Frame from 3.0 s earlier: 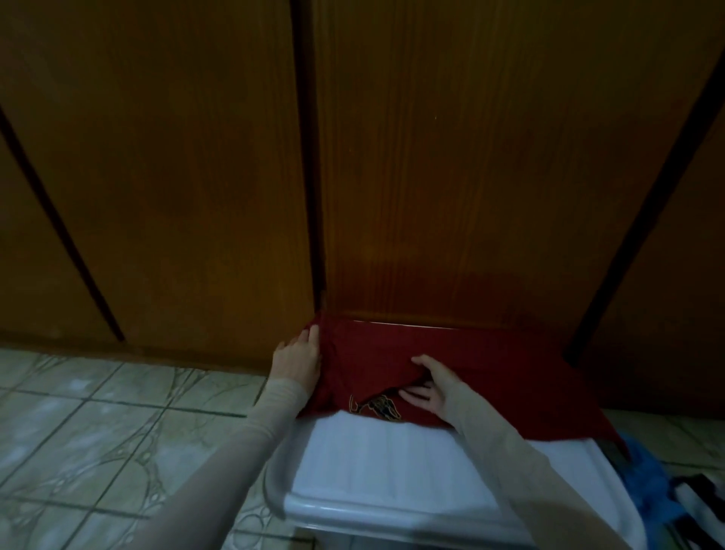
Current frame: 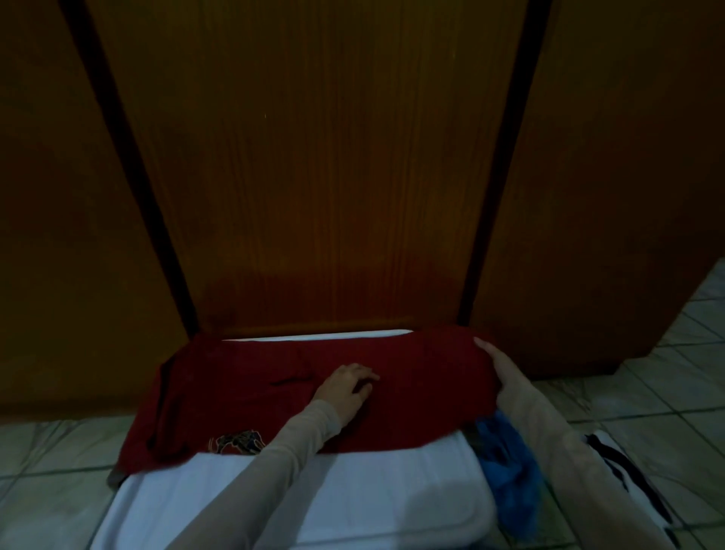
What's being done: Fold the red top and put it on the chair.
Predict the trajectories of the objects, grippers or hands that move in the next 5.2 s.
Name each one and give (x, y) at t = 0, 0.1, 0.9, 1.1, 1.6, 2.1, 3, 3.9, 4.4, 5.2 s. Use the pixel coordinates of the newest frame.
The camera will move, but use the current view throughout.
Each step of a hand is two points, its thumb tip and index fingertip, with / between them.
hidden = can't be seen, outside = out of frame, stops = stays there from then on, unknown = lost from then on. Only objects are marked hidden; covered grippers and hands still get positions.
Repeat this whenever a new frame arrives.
red polo top: (323, 386) (313, 386) (300, 397) (324, 403) (318, 409) (301, 403) (315, 418) (323, 411) (330, 423) (326, 430)
left hand: (370, 380)/(380, 372) (362, 368)/(371, 368) (306, 356)/(278, 361) (322, 366)/(311, 362) (301, 359)/(295, 357) (222, 358)/(217, 347) (268, 410)/(287, 378) (279, 453)/(280, 439) (260, 399)/(258, 423) (308, 401)/(305, 371)

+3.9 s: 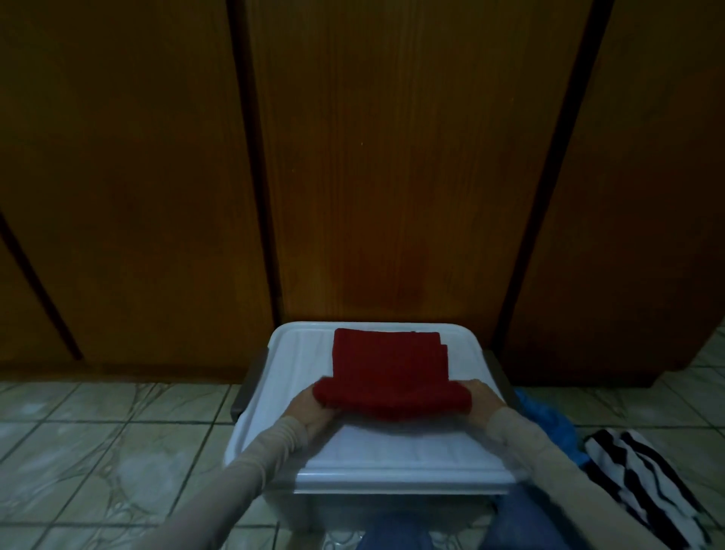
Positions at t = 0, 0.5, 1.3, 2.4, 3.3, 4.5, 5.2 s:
red polo top: (391, 376) (394, 388) (391, 394) (392, 391) (412, 382) (392, 392) (387, 394)
left hand: (361, 400)/(357, 394) (340, 364)/(335, 385) (378, 369)/(373, 347) (347, 378)/(356, 366) (324, 378)/(339, 396) (340, 369)/(329, 373) (323, 367)/(318, 366)
right hand: (430, 398)/(432, 399) (445, 377)/(447, 403) (401, 373)/(417, 351) (427, 383)/(440, 403) (340, 394)/(348, 384) (418, 375)/(444, 354) (420, 385)/(424, 361)

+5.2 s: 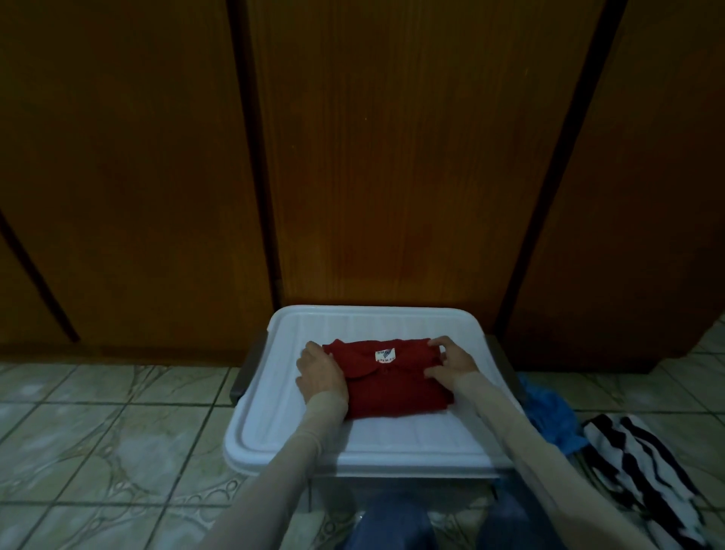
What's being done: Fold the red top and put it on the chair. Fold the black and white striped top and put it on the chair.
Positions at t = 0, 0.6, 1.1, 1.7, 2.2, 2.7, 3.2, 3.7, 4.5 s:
red polo top: (389, 379) (381, 383) (380, 377) (404, 381) (621, 343) hidden hidden hidden hidden
left hand: (324, 351)/(319, 350) (371, 362)/(360, 337) (359, 359)/(332, 339) (378, 352)/(352, 337) (544, 317)/(514, 281) outside outside outside outside
right hand: (422, 370)/(426, 345) (390, 361)/(401, 338) (391, 354)/(427, 337) (427, 347)/(450, 331) (619, 307)/(654, 285) outside unknown

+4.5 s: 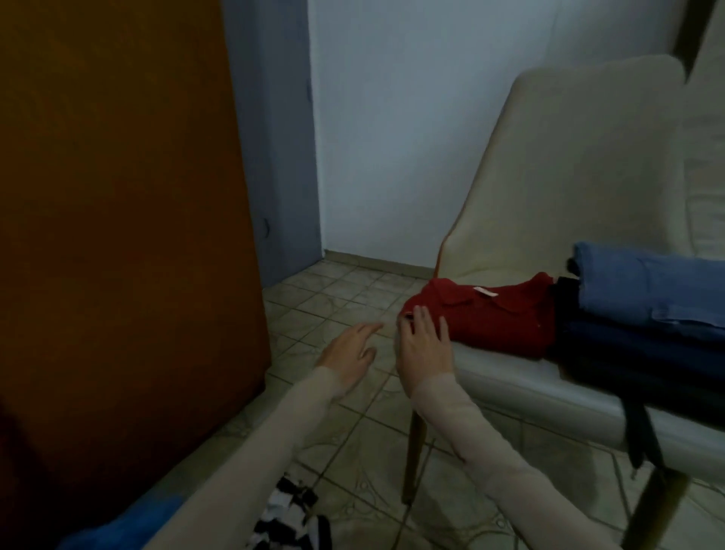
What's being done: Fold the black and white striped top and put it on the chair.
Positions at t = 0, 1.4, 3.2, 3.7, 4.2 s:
black and white striped top with red collar: (289, 518) (247, 519) outside outside outside
left hand: (373, 345)/(382, 320) (199, 490)/(208, 491) outside unknown
right hand: (400, 340)/(405, 307) (276, 485)/(277, 486) outside outside (62, 302)/(41, 289)

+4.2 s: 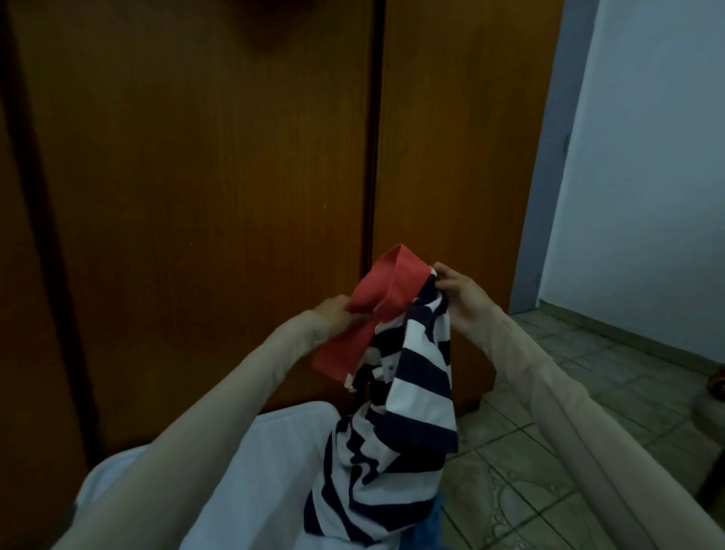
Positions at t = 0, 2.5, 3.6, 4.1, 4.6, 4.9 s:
black and white striped top with red collar: (391, 408) (241, 536) (235, 546) outside stops
left hand: (372, 315)/(373, 319) (163, 424)/(156, 399) (224, 478)/(222, 477) (215, 477)/(218, 482) stops
right hand: (436, 289)/(433, 279) (262, 416)/(270, 387) (239, 472)/(233, 460) (218, 487)/(228, 484) stops

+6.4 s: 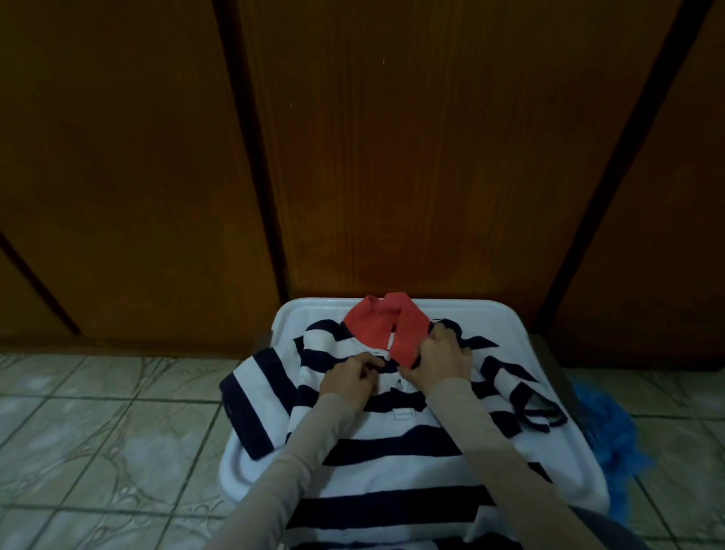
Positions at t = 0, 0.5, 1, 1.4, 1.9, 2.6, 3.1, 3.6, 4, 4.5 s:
left hand: (373, 370)/(384, 363) (376, 344)/(372, 347) (382, 352)/(380, 347) (379, 352)/(381, 350) (366, 348)/(370, 350) (391, 351)/(381, 349) (379, 348)/(382, 353) (382, 348)/(384, 353) stops
right hand: (401, 362)/(420, 345) (396, 358)/(409, 352) (412, 327)/(420, 327) (381, 351)/(396, 352) (399, 358)/(402, 348) (406, 349)/(406, 350) (395, 348)/(399, 347) (392, 355)/(395, 351) (400, 350)/(395, 354) (389, 354)/(392, 356)

